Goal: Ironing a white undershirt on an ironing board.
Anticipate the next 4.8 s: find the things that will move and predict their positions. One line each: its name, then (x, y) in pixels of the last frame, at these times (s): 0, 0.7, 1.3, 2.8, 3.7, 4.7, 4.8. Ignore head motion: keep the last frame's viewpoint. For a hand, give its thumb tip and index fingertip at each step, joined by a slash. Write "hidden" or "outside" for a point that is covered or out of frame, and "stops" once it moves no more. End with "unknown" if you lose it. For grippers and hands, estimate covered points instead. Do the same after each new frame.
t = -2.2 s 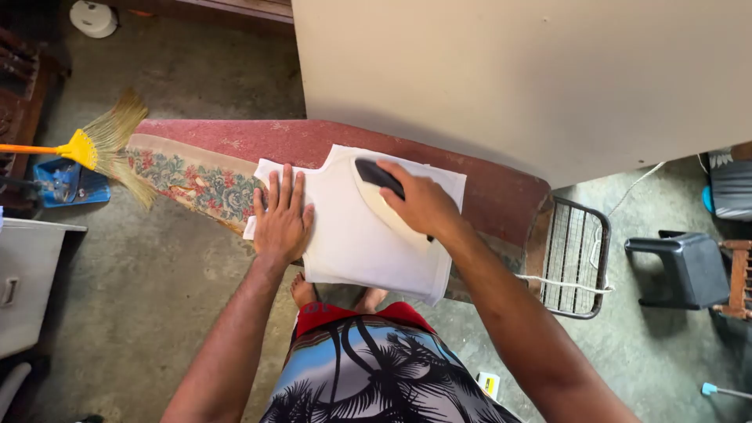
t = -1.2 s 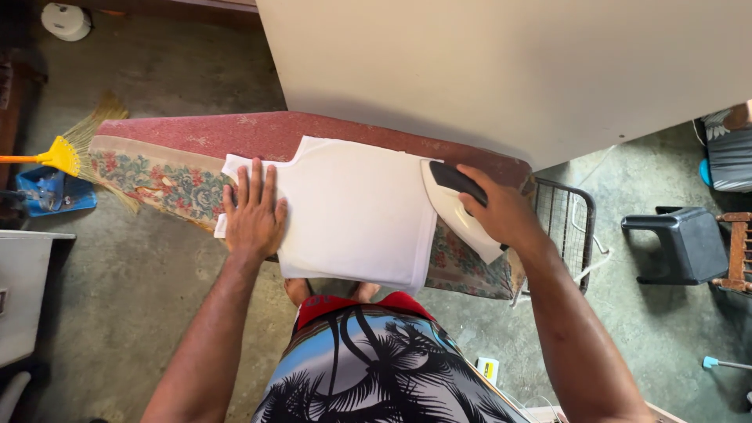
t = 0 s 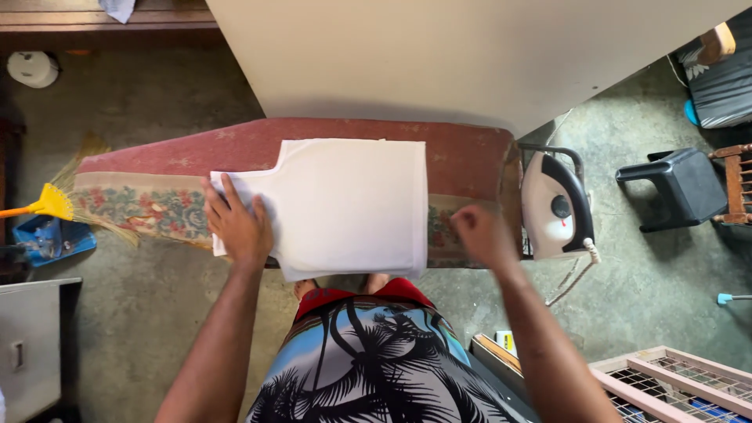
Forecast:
white iron with black handle: (555, 206) (555, 206) (555, 206) (367, 262) (295, 266) (349, 267) (366, 267)
white undershirt: (335, 209) (344, 205) (346, 180) (310, 191) stops
left hand: (259, 198)/(223, 175) (249, 164)/(245, 146) (287, 119)/(278, 104) (278, 266)/(264, 239) (272, 267)/(263, 236) stops
right hand: (457, 218)/(461, 216) (427, 190)/(442, 185) (416, 132)/(428, 125) (368, 259)/(372, 224) (292, 256)/(295, 219) (347, 258)/(358, 224) (365, 259)/(376, 224)

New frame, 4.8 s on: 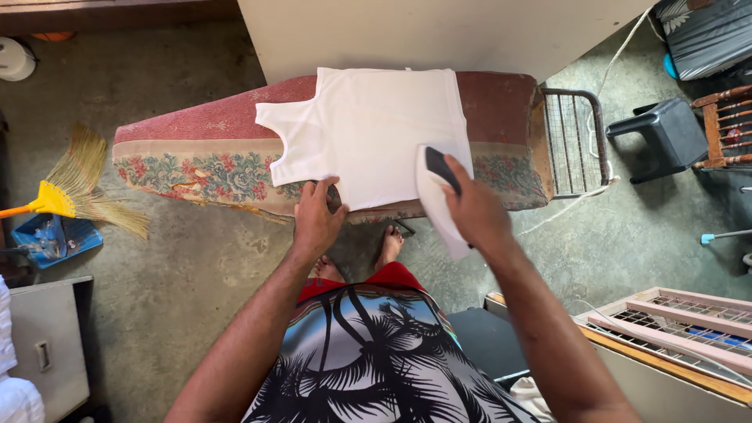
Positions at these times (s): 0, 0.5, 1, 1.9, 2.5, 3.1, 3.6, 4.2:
white iron with black handle: (443, 197) (444, 190) (421, 185) (416, 185) (507, 189) (426, 169) (510, 180) (609, 146)
white undershirt: (375, 136) (375, 136) (375, 136) (375, 136) (375, 136) (398, 122) (398, 134) (393, 137)
left hand: (346, 210)/(336, 179) (346, 210)/(336, 180) (351, 210)/(340, 178) (353, 210)/(342, 177) (365, 198)/(352, 176) (311, 163)/(298, 144) (308, 171)/(298, 161) (301, 178)/(285, 175)
right hand: (446, 187)/(451, 154) (445, 182)/(434, 149) (428, 191)/(394, 173) (419, 196)/(387, 177) (511, 187)/(506, 151) (423, 160)/(423, 128) (513, 165)/(519, 136) (613, 125)/(626, 103)

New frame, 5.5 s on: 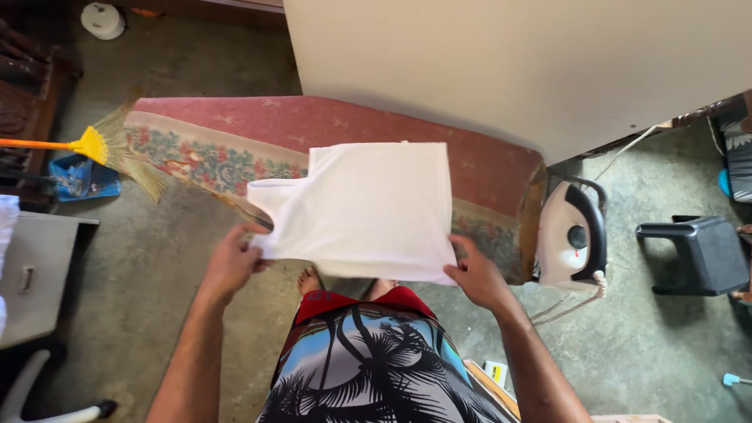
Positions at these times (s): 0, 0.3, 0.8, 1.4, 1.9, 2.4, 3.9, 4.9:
white iron with black handle: (571, 234) (571, 234) (571, 234) (571, 234) (571, 234) (571, 234) (410, 236) (407, 197)
white undershirt: (364, 211) (366, 224) (367, 213) (371, 195) (359, 190) (359, 190) (339, 201) (340, 206)
left hand: (256, 249)/(258, 229) (262, 257)/(266, 239) (293, 194)/(280, 172) (338, 138)/(333, 129) (365, 201)/(356, 165) (272, 179)/(248, 147) (252, 169)/(244, 163) (250, 171)/(244, 165)
right hand: (446, 268)/(453, 241) (443, 292)/(452, 280) (441, 176)/(459, 166) (452, 152)/(466, 148) (364, 209)/(378, 175) (557, 241)/(597, 217) (419, 235)/(433, 203) (414, 194)/(415, 159)

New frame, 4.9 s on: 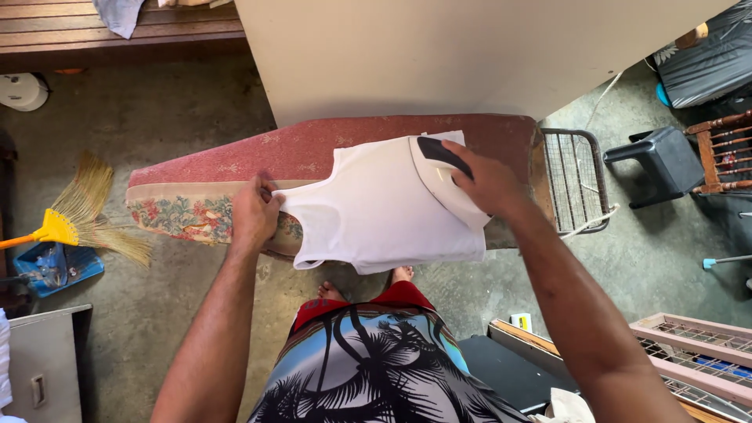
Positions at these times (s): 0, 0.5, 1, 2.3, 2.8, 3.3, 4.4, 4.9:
white iron with black handle: (448, 180) (406, 225) (392, 200) (474, 202) (593, 195) (601, 181) (596, 190) (596, 190)
white undershirt: (385, 206) (384, 193) (380, 204) (390, 205) (409, 209) (441, 208) (458, 252) (413, 277)
left hand: (281, 197)/(272, 192) (282, 195)/(272, 190) (281, 194)/(272, 189) (282, 196)/(272, 191) (286, 198)/(275, 195) (357, 213)/(308, 197) (391, 289)/(385, 269) (368, 327)/(364, 311)
right hand: (454, 176)/(445, 143) (407, 231)/(387, 205) (390, 203)/(369, 175) (479, 193)/(482, 159) (605, 185)/(620, 158) (612, 165)/(637, 137) (378, 251)/(362, 248) (361, 284)/(347, 286)

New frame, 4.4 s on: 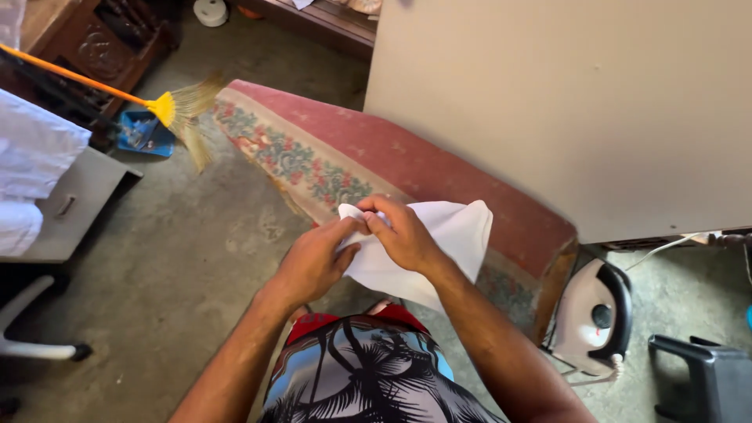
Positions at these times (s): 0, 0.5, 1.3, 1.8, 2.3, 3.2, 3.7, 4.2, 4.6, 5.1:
white undershirt: (429, 249) (381, 244) (426, 276) (521, 295) (550, 317) (614, 346) (446, 340) (236, 288) (146, 272) (54, 235)
left hand: (357, 250)/(361, 229) (317, 257)/(323, 243) (419, 262)/(423, 249) (533, 326)/(542, 321) (564, 328)/(574, 279) (531, 319)/(565, 304) (392, 293)/(423, 280) (206, 269)/(217, 245) (135, 276)/(129, 248) (47, 232)/(36, 215)
right hand: (367, 218)/(357, 210) (337, 232)/(325, 229) (462, 281)/(458, 283) (527, 321)/(533, 276) (554, 329)/(551, 304) outside (514, 384)/(510, 367) (286, 257)/(286, 256) (168, 254)/(171, 250) (80, 214)/(86, 213)

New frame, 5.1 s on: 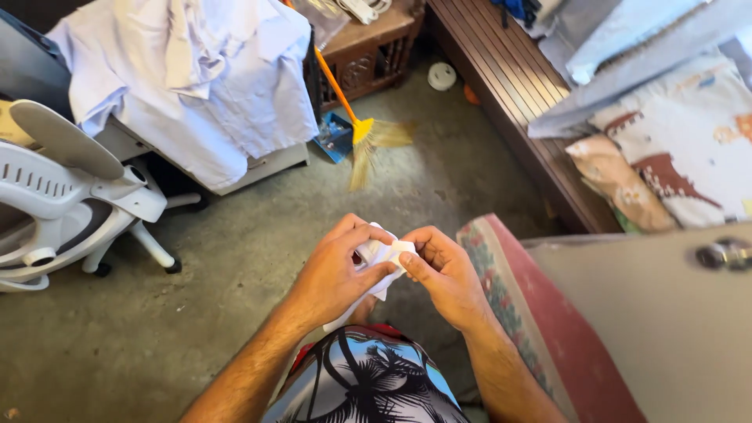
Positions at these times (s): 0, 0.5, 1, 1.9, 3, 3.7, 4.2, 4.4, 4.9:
white undershirt: (382, 261) (367, 207) (393, 206) outside outside outside (396, 346) (312, 332) (193, 283)
left hand: (394, 267)/(390, 243) (370, 203)/(364, 190) (407, 213)/(407, 201) outside outside outside (393, 364)/(393, 348) (316, 335)/(317, 310) (191, 264)/(179, 244)
right hand: (405, 255)/(401, 251) (379, 210)/(373, 190) (411, 220)/(413, 197) outside outside outside (404, 356)/(405, 311) (335, 339)/(336, 290) (256, 288)/(246, 251)

